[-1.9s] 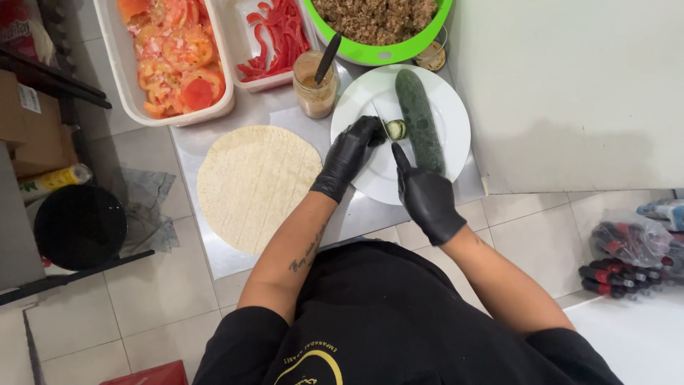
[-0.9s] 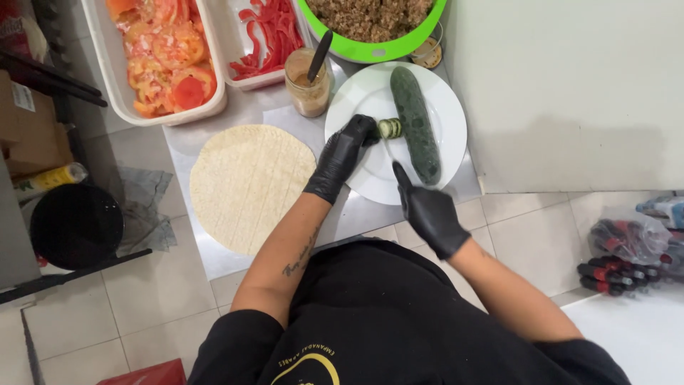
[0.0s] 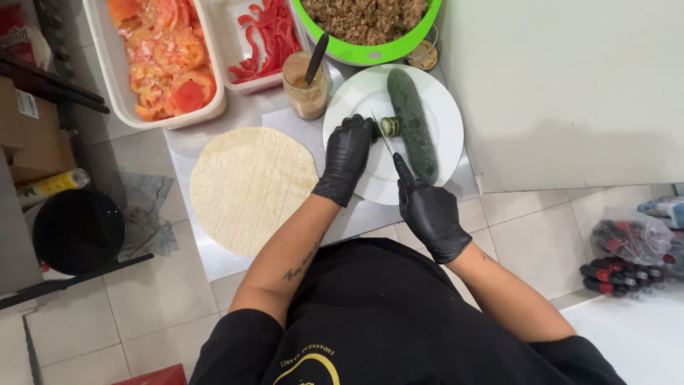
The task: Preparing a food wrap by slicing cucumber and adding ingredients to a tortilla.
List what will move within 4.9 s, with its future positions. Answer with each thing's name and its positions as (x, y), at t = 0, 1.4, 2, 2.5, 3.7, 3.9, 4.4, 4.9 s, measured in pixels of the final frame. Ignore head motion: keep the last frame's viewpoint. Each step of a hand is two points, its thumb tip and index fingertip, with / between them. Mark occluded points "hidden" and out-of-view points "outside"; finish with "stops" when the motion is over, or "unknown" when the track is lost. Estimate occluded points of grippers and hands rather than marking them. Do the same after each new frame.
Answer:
dark-handled knife: (393, 154) (395, 139) (394, 155) (402, 167) (390, 154) (385, 152) (382, 147) (385, 155)
left hand: (365, 130)/(366, 128) (368, 130)/(368, 128) (362, 131)/(365, 126) (364, 132)/(366, 125) (364, 146)/(368, 129) stops

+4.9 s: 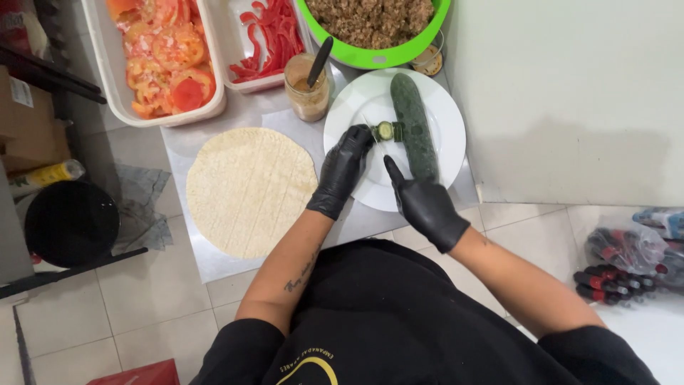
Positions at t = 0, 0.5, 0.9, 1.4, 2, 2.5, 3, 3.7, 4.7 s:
dark-handled knife: (386, 157) (387, 173) (396, 188) (431, 200) (405, 176) (296, 174) stops
small cucumber end piece: (370, 135) (359, 128) hidden hidden hidden (346, 132) stops
left hand: (363, 145)/(367, 131) (355, 134)/(358, 123) (353, 133)/(362, 113) (400, 126)/(388, 110) (388, 129)/(382, 112) (327, 150)/(328, 140) (321, 168)/(324, 143) (357, 159)/(354, 146) (337, 143)/(347, 131)
right hand: (398, 185)/(386, 152) (391, 196)/(390, 164) (410, 213)/(399, 180) (421, 221)/(419, 190) (393, 197)/(397, 171) (326, 165)/(328, 134) (328, 162)/(325, 136) (361, 173)/(366, 157) (352, 158)/(341, 135)

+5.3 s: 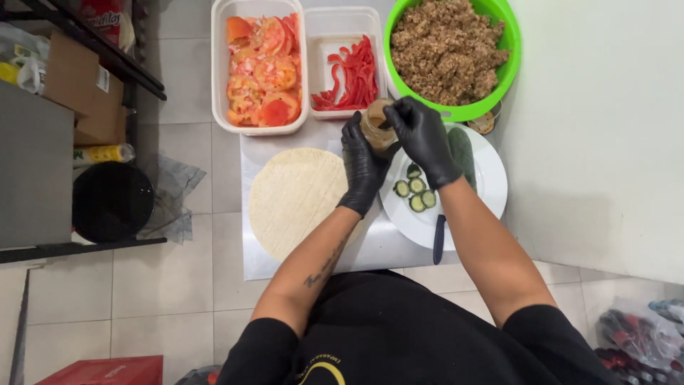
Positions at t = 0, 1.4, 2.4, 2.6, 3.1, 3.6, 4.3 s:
glass jar of sauce: (378, 126) (266, 190) (254, 196) (255, 197) (264, 196) (273, 199) (260, 198)
black-handled spoon: (387, 123) (317, 192) (351, 229) (375, 233) (387, 220) (300, 206) (330, 201)
left hand: (399, 142)/(360, 112) (274, 203)/(239, 177) (258, 211)/(226, 182) (261, 210)/(227, 183) (270, 209)/(246, 182) (280, 217)/(260, 182) (269, 212)/(243, 183)
right hand: (387, 111)/(394, 112) (338, 187)/(328, 192) (382, 232)/(374, 232) (395, 246)/(392, 241) (421, 226)/(413, 226) (302, 220)/(300, 209) (362, 202)/(350, 204)

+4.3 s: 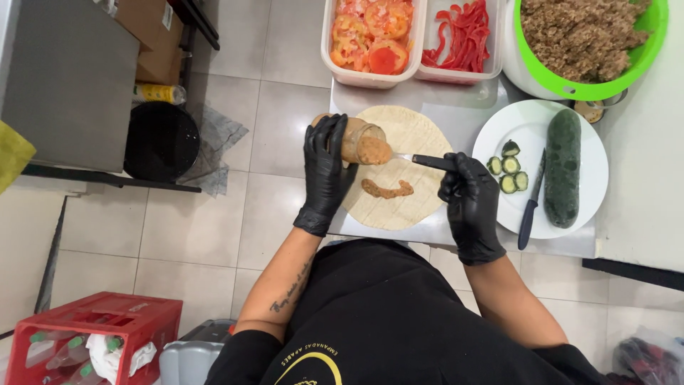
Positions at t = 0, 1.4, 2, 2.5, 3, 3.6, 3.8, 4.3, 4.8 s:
glass jar of sauce: (355, 139) (489, 89) (474, 91) stops
black-handled spoon: (411, 158) (442, 194) (413, 191) (384, 191) (403, 202) (384, 198) (403, 192) (408, 205) (407, 188)
left hand: (354, 157)/(344, 119) (478, 122)/(466, 67) (312, 160)/(310, 145) (318, 173)/(319, 153) stops
right hand: (464, 159)/(447, 160) (458, 224)/(448, 195) (427, 220)/(413, 189) (408, 216)/(393, 187) (421, 225)/(405, 196) (410, 219)/(392, 193) (416, 214)/(403, 190) (429, 225)/(410, 203) (423, 212)/(411, 190)

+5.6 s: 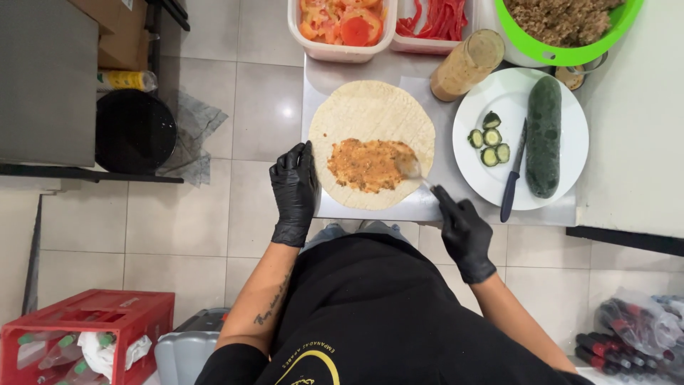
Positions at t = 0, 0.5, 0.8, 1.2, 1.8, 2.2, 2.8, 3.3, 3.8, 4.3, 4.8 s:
black-handled spoon: (431, 187) (366, 175) (426, 188) (365, 169) (399, 176) (385, 199) (491, 142) (504, 53) (495, 56) stops
cucumber slice: (476, 138) (476, 138) (476, 138) (476, 138) (476, 138) (476, 138) (476, 138) (476, 138) (476, 138) (473, 145) (393, 161)
cucumber slice: (488, 157) (488, 157) (488, 157) (488, 157) (488, 157) (488, 157) (488, 157) (488, 157) (488, 157) (488, 162) (437, 164)
cucumber slice: (502, 153) (502, 153) (502, 153) (502, 153) (502, 153) (502, 153) (502, 153) (502, 153) (502, 153) (499, 159) (445, 165)
left hand: (309, 166)/(308, 144) (309, 168)/(307, 145) (310, 168)/(309, 144) (308, 169)/(308, 144) (307, 170)/(308, 144) (306, 169)/(308, 143) (306, 169)/(308, 142) (302, 170)/(306, 144) (384, 158)/(385, 132) (466, 143)/(470, 133) (389, 162)/(387, 152)
right hand: (443, 207)/(435, 186) (387, 194)/(372, 173) (434, 204)/(427, 184) (386, 186)/(371, 167) (411, 194)/(405, 174) (404, 218)/(389, 198) (503, 165)/(501, 149) (528, 53)/(520, 44) (541, 75)/(544, 71) (500, 163)/(495, 148) (442, 164)/(444, 149)

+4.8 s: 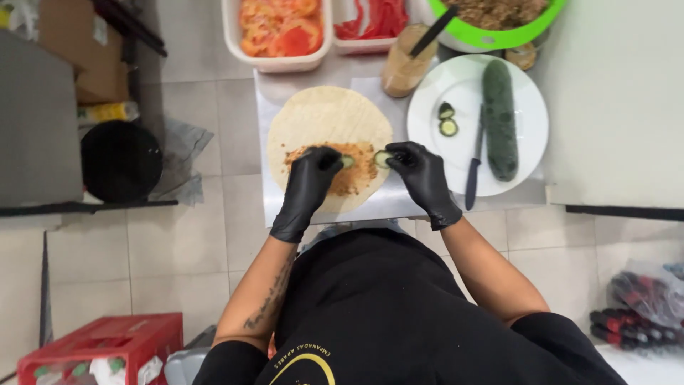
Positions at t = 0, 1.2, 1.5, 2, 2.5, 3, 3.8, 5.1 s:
cucumber slice: (345, 161) (317, 175) stops
cucumber slice: (448, 127) (448, 127) (448, 127) (449, 130) (370, 147) (297, 181) (296, 175) (305, 184)
cucumber slice: (382, 159) (338, 174) stops
cucumber slice: (389, 159) (360, 178) stops
left hand: (342, 162)/(339, 154) (316, 178)/(314, 163) (323, 178)/(327, 163) (311, 181)/(319, 166) (272, 176)/(268, 160) (289, 188)/(286, 179) (286, 181)/(293, 172) (258, 28)/outside
right hand: (391, 158)/(391, 143) (360, 182)/(360, 166) (369, 177)/(366, 165) (444, 133)/(461, 118) (379, 157)/(369, 144) (303, 177)/(305, 166) (313, 177)/(308, 171) outside

